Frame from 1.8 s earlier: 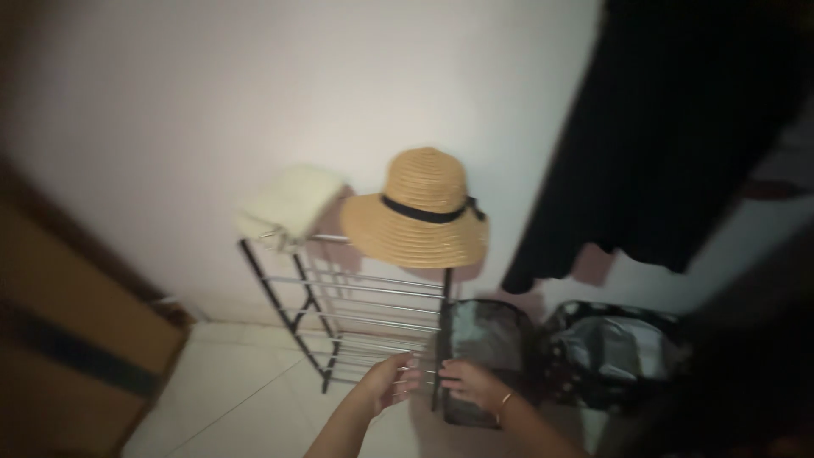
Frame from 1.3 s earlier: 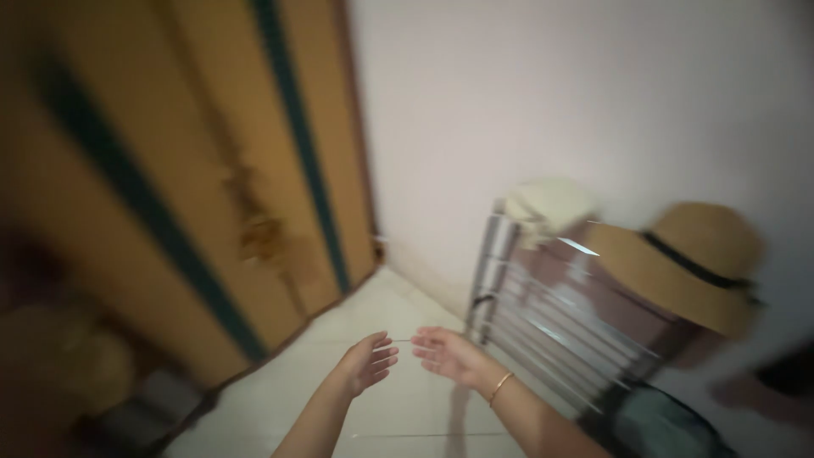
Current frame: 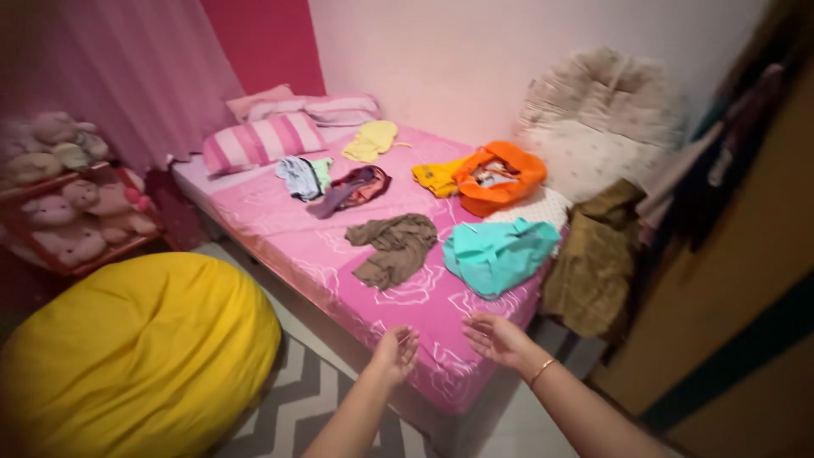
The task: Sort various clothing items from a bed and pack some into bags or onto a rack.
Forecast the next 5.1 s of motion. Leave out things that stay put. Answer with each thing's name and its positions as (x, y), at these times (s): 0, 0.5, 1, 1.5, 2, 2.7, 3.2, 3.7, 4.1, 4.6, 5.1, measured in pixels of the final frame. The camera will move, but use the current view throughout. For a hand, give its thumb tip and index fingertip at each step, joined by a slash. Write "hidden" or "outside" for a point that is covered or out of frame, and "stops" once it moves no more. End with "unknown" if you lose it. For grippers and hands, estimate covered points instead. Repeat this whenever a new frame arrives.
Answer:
brown trousers: (396, 247) (396, 247) (396, 247) (396, 247) (398, 231) (380, 211) (349, 171) (347, 120) (362, 111) (372, 139) (331, 134)
left hand: (405, 325)/(410, 328) (397, 287)/(406, 290) (362, 277)/(370, 281) (336, 241)/(343, 250) (329, 242)/(337, 250) (335, 234)/(330, 230) (339, 179)/(332, 175) (299, 56)/(301, 57) (305, 49)/(306, 46) (380, 123)/(391, 119) (354, 92)/(356, 103)
right hand: (476, 316)/(471, 315) (448, 278)/(440, 282) (413, 271)/(410, 274) (397, 277)/(396, 273) (373, 273)/(374, 259) (354, 212)/(355, 222) (386, 101)/(387, 109) (421, 59)/(427, 64) (419, 55)/(426, 55) (384, 75)/(388, 80) (340, 108)/(355, 87)

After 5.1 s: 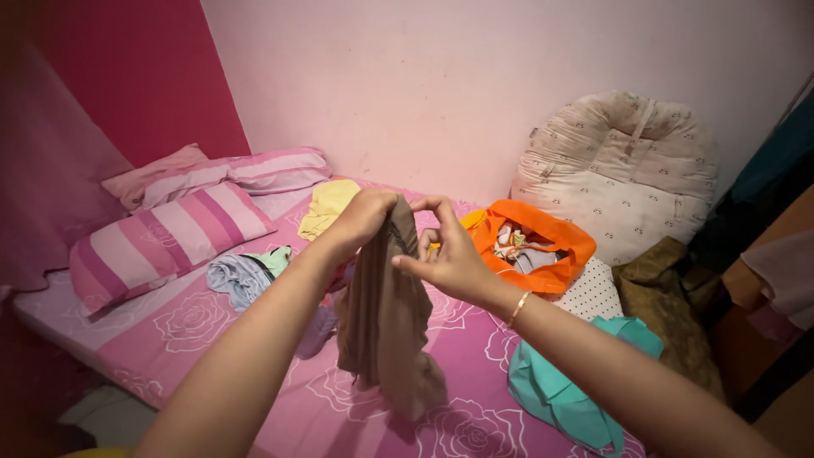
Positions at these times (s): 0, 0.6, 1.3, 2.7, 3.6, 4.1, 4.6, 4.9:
brown trousers: (389, 312) (429, 273) (594, 319) hidden hidden hidden hidden hidden
left hand: (395, 203)/(401, 221) (314, 200)/(313, 187) (546, 129)/(563, 107) unknown
right hand: (399, 259)/(418, 210) (586, 194)/(579, 188) outside unknown

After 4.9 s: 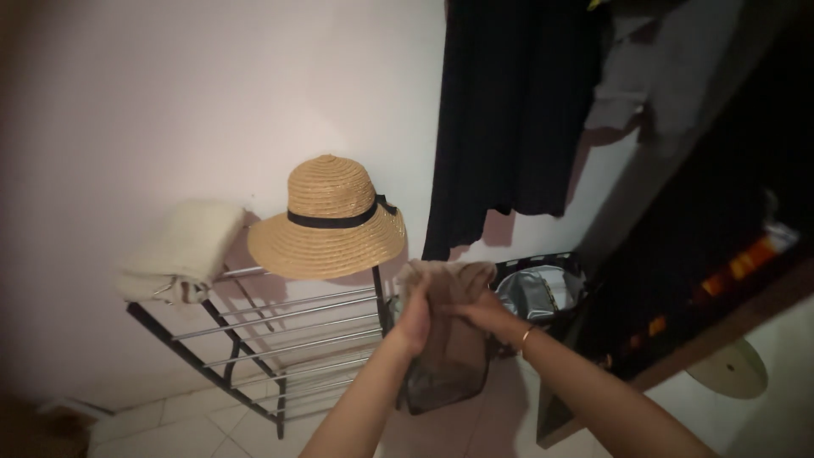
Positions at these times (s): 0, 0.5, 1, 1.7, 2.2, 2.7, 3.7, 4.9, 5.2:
brown trousers: (448, 318) (442, 269) (430, 309) hidden hidden hidden hidden hidden hidden
left hand: (418, 274)/(438, 272) (420, 305)/(419, 311) (401, 315)/(400, 327) (309, 361)/(314, 363) outside unknown
right hand: (443, 306)/(448, 286) (459, 275)/(460, 263) (457, 328)/(450, 324) (346, 370)/(335, 368) outside unknown

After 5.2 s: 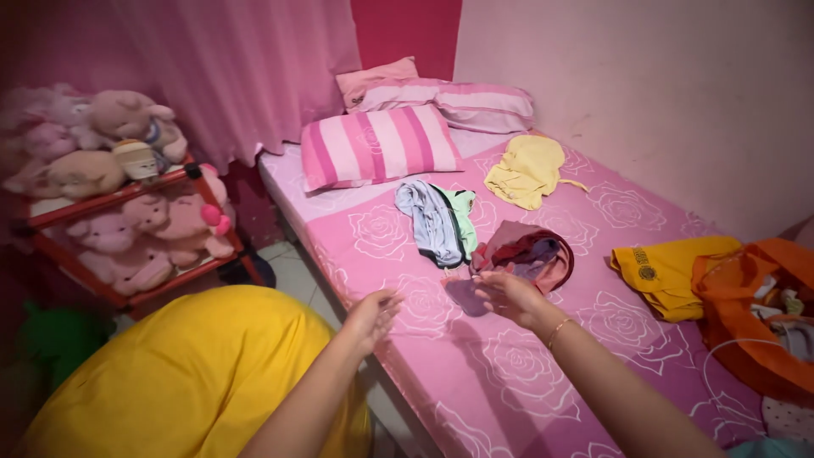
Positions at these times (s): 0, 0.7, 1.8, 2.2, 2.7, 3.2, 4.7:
mint green and navy T-shirt: (436, 221) (436, 221) (420, 201) (406, 175) (436, 187) (454, 154) (495, 172)
left hand: (388, 291)/(395, 292) (398, 243)/(400, 245) (393, 215)/(394, 220) (402, 190)/(410, 193) (419, 201)/(429, 203) (457, 168)/(454, 143) (535, 112)/(539, 99)
right hand: (488, 277)/(480, 276) (452, 217)/(448, 220) (447, 211)/(446, 213) (407, 187)/(404, 188) (446, 160)/(442, 159) (496, 117)/(493, 116) (562, 194)/(561, 192)

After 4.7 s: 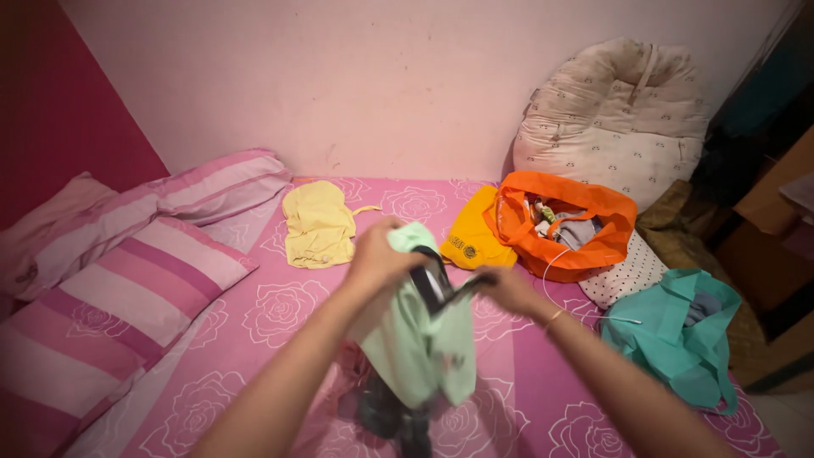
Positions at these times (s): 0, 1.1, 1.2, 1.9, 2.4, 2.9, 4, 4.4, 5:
mint green and navy T-shirt: (413, 331) (467, 260) (469, 246) (491, 286) (563, 352) (640, 385) hidden hidden hidden
left hand: (425, 256)/(410, 232) (385, 180)/(372, 186) (388, 160)/(385, 180) (524, 191)/(549, 196) (631, 203)/(674, 236) (589, 206)/(611, 226) outside outside unknown
right hand: (477, 287)/(471, 282) (608, 185)/(606, 189) (621, 174)/(616, 182) (546, 214)/(539, 203) (681, 257)/(647, 246) (783, 411)/(699, 377) outside unknown

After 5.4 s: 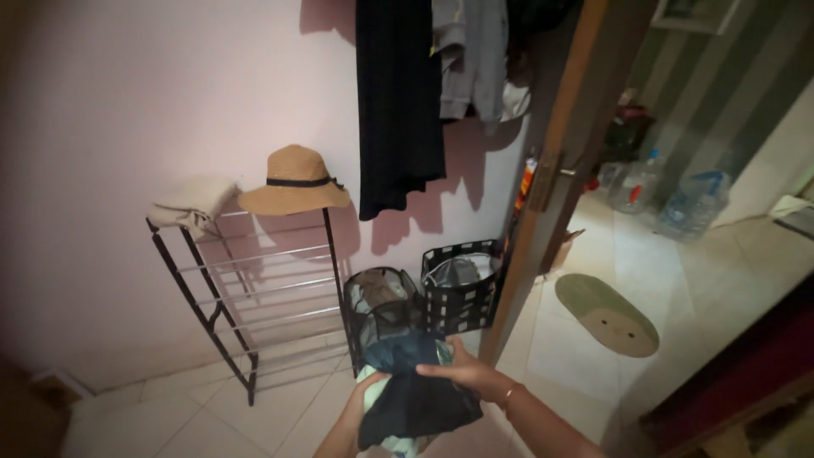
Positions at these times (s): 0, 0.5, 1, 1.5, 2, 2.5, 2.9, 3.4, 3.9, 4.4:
mint green and navy T-shirt: (413, 394) (397, 298) (383, 221) (377, 215) (377, 215) hidden hidden hidden hidden hidden
left hand: (385, 371)/(399, 373) (385, 304)/(390, 311) (369, 249)/(364, 247) (352, 293)/(354, 301) (319, 264)/(320, 266) (158, 395)/(160, 392) outside unknown
right hand: (422, 365)/(436, 344) (411, 313)/(409, 321) (403, 241)/(415, 241) (395, 280)/(397, 278) (340, 257)/(334, 262) (211, 308)/(200, 318) outside unknown

